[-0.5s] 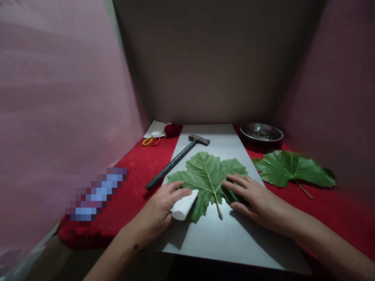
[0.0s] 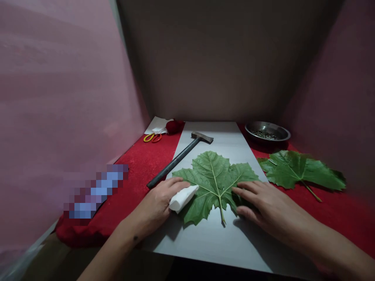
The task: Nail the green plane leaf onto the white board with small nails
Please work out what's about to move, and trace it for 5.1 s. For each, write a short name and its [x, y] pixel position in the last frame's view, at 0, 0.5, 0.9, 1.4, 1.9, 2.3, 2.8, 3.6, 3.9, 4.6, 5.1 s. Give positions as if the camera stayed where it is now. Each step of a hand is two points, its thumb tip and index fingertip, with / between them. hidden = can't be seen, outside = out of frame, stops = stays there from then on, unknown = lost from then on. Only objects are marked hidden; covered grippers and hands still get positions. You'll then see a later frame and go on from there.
white paper tissue: [183, 198] [165, 169] [203, 150] [208, 153] [196, 136] [210, 155] [206, 150] [185, 137] [195, 145] [200, 142] [202, 148]
left hand: [176, 193]/[190, 185] [162, 164]/[171, 159] [198, 146]/[204, 144] [209, 155]/[208, 155] [191, 138]/[195, 134] [207, 154]/[206, 152] [202, 149]/[203, 148] [179, 137]/[181, 133] [192, 145]/[193, 139] [197, 143]/[201, 142] [199, 149]/[200, 147]
right hand: [237, 204]/[230, 190] [222, 203]/[212, 196] [216, 172]/[208, 167] [215, 173]/[209, 169] stops

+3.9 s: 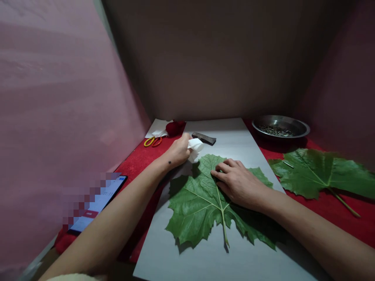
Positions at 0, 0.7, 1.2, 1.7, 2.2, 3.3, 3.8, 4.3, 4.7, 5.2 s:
white paper tissue: [195, 148] [202, 145] [204, 151] [202, 142] [207, 157] [147, 168] [121, 218] [93, 271] outside [137, 232]
left hand: [191, 149]/[193, 142] [198, 146]/[202, 145] [200, 152]/[201, 150] [199, 145]/[201, 145] [202, 157]/[205, 156] [155, 169]/[155, 154] unknown
right hand: [217, 181]/[212, 178] [218, 182]/[213, 177] [217, 182]/[213, 177] [217, 182]/[213, 177] [218, 181]/[214, 178] [248, 160]/[240, 160] [265, 159]/[259, 160] [261, 168]/[256, 165] [259, 171]/[258, 166] [236, 204]/[220, 200]

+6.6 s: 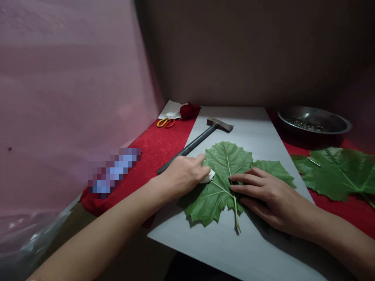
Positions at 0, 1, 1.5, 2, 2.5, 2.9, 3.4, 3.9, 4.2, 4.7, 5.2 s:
white paper tissue: [207, 176] [174, 139] [163, 126] [172, 124] [166, 124] stops
small steel nail: [315, 162] [315, 162] [315, 162] [315, 162] [322, 158] [328, 154] [336, 149] [299, 161] [288, 163] [291, 161] [283, 163]
right hand: [245, 198]/[229, 191] [245, 198]/[233, 190] [245, 198]/[230, 194] [251, 194]/[239, 184] [290, 160]/[278, 159] [321, 160]/[311, 161] [339, 151]/[327, 147] [312, 160]/[299, 155] [300, 166]/[284, 163] [303, 167]/[288, 162] [291, 168]/[280, 165]

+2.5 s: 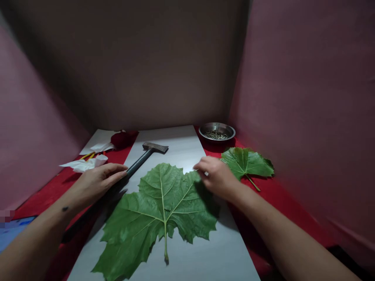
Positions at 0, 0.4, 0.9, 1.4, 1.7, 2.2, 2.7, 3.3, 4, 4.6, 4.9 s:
small steel nail: [226, 159] [227, 157] [229, 153] [206, 170] [203, 173] [203, 171] [200, 175] [207, 168] [210, 165] [207, 169] [205, 169]
left hand: [127, 172]/[128, 170] [124, 173]/[125, 170] [125, 181]/[125, 172] [159, 209]/[168, 205] [164, 213]/[168, 213] [159, 216]/[179, 211] [160, 218]/[181, 211] [169, 206]/[185, 199] [204, 233]/[203, 190] unknown
right hand: [203, 171]/[197, 172] [228, 161]/[226, 162] [231, 154]/[227, 152] [215, 166]/[208, 165] [212, 173]/[203, 173] [213, 173]/[205, 172] [207, 176]/[201, 176] [204, 163]/[212, 163] [211, 163]/[209, 160] [208, 165]/[207, 166] [206, 165]/[206, 166]

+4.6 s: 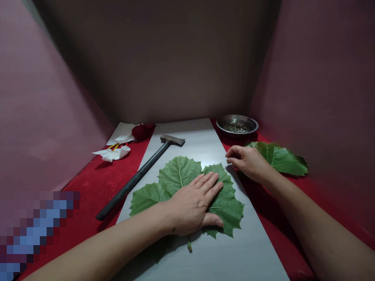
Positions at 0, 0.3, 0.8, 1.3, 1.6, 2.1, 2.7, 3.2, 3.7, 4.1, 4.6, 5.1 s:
small steel nail: [227, 162] [226, 163] [217, 169] [217, 170] [215, 169] [212, 174] [211, 178] [198, 196] hidden hidden hidden hidden
right hand: [228, 159]/[227, 159] [227, 158]/[226, 159] [219, 166]/[220, 167] [219, 167]/[220, 168] [218, 164]/[220, 166] [214, 171]/[217, 172] [213, 172]/[216, 174] [206, 190]/[203, 193] [198, 222]/[199, 230] [194, 225]/[197, 230] [194, 219]/[196, 226] [195, 219]/[194, 225]

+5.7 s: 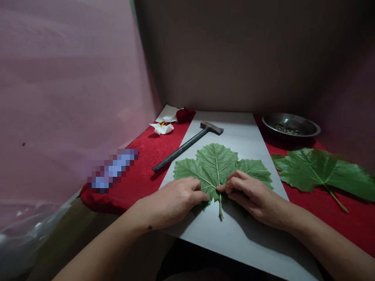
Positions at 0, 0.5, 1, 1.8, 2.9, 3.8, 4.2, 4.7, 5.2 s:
small steel nail: hidden hidden hidden [262, 153] [213, 139] stops
left hand: [197, 199]/[210, 202] [214, 175]/[219, 165] [219, 175]/[220, 156] [219, 173]/[221, 154] [220, 175]/[219, 157] stops
right hand: [232, 194]/[229, 197] [231, 192]/[227, 196] [231, 190]/[228, 195] [268, 146]/[272, 147] [214, 137]/[212, 138] [214, 138]/[211, 138] [213, 138]/[211, 138] [213, 139]/[210, 134] [213, 139]/[212, 138]

